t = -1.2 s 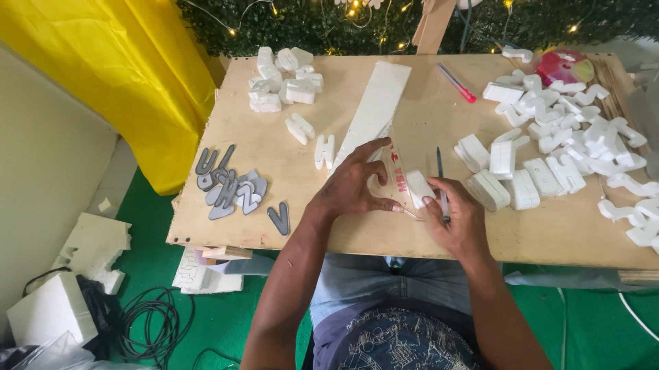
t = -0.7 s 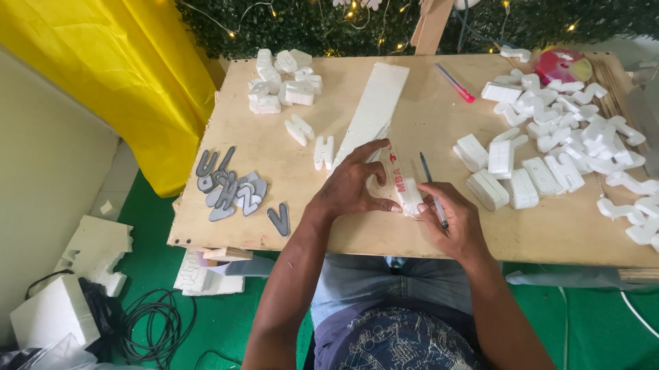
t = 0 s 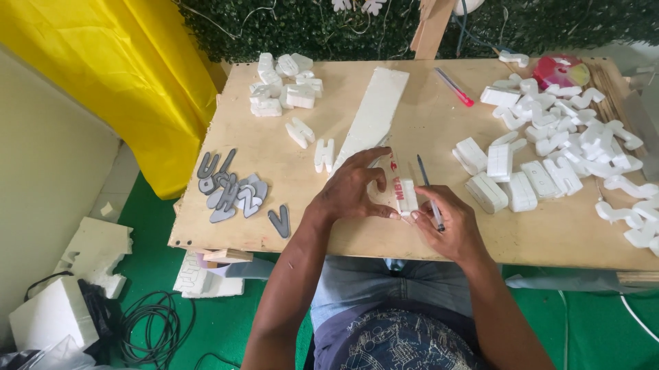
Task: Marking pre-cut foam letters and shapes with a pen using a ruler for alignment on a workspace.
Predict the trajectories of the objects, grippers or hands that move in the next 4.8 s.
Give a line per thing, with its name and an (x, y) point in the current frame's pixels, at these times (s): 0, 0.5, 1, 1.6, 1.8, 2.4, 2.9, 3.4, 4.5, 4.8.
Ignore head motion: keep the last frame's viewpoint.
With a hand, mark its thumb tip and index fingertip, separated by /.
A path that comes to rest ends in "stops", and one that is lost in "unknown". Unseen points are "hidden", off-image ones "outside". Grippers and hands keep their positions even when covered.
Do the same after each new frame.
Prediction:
dark ballpoint pen: (429, 192) (430, 193) (428, 193) (429, 194) (429, 193) (429, 192) (438, 195) (434, 201) (460, 217) (446, 200)
right hand: (416, 213)/(417, 191) (417, 213)/(415, 192) (415, 213)/(414, 192) (415, 212)/(415, 192) (416, 213)/(415, 191) (414, 213)/(415, 191) (434, 202)/(424, 188) (429, 205)/(421, 191) (453, 219)/(443, 210) (438, 207)/(431, 194)

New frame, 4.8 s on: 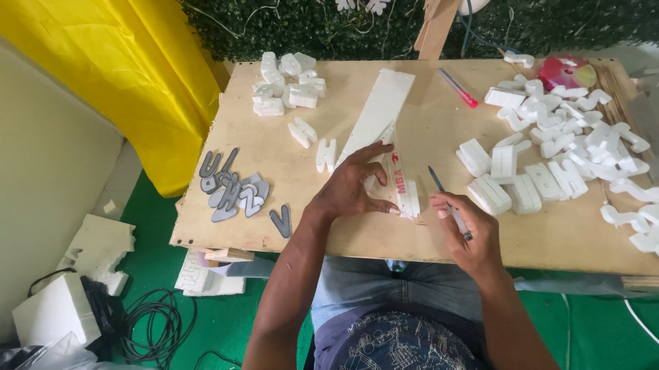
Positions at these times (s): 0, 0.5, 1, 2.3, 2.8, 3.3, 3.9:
clear set square ruler with red lettering: (391, 173) (372, 155) (372, 157) (372, 165) stops
dark ballpoint pen: (450, 202) (429, 196) (439, 190) (558, 208) (589, 178) (579, 183) (596, 182)
small white foam letter: (409, 198) (407, 199) (415, 191) (531, 200) (560, 174) (552, 177) (565, 175)
left hand: (398, 213)/(383, 187) (390, 184)/(370, 165) (392, 184)/(372, 165) (390, 198)/(372, 175) (379, 168)/(364, 161) (364, 151)/(355, 155) (362, 150)/(354, 156)
right hand: (442, 209)/(435, 196) (413, 213)/(417, 190) (421, 202)/(429, 185) (534, 216)/(548, 199) (561, 186)/(580, 170) (553, 191)/(570, 173) (566, 191)/(586, 174)

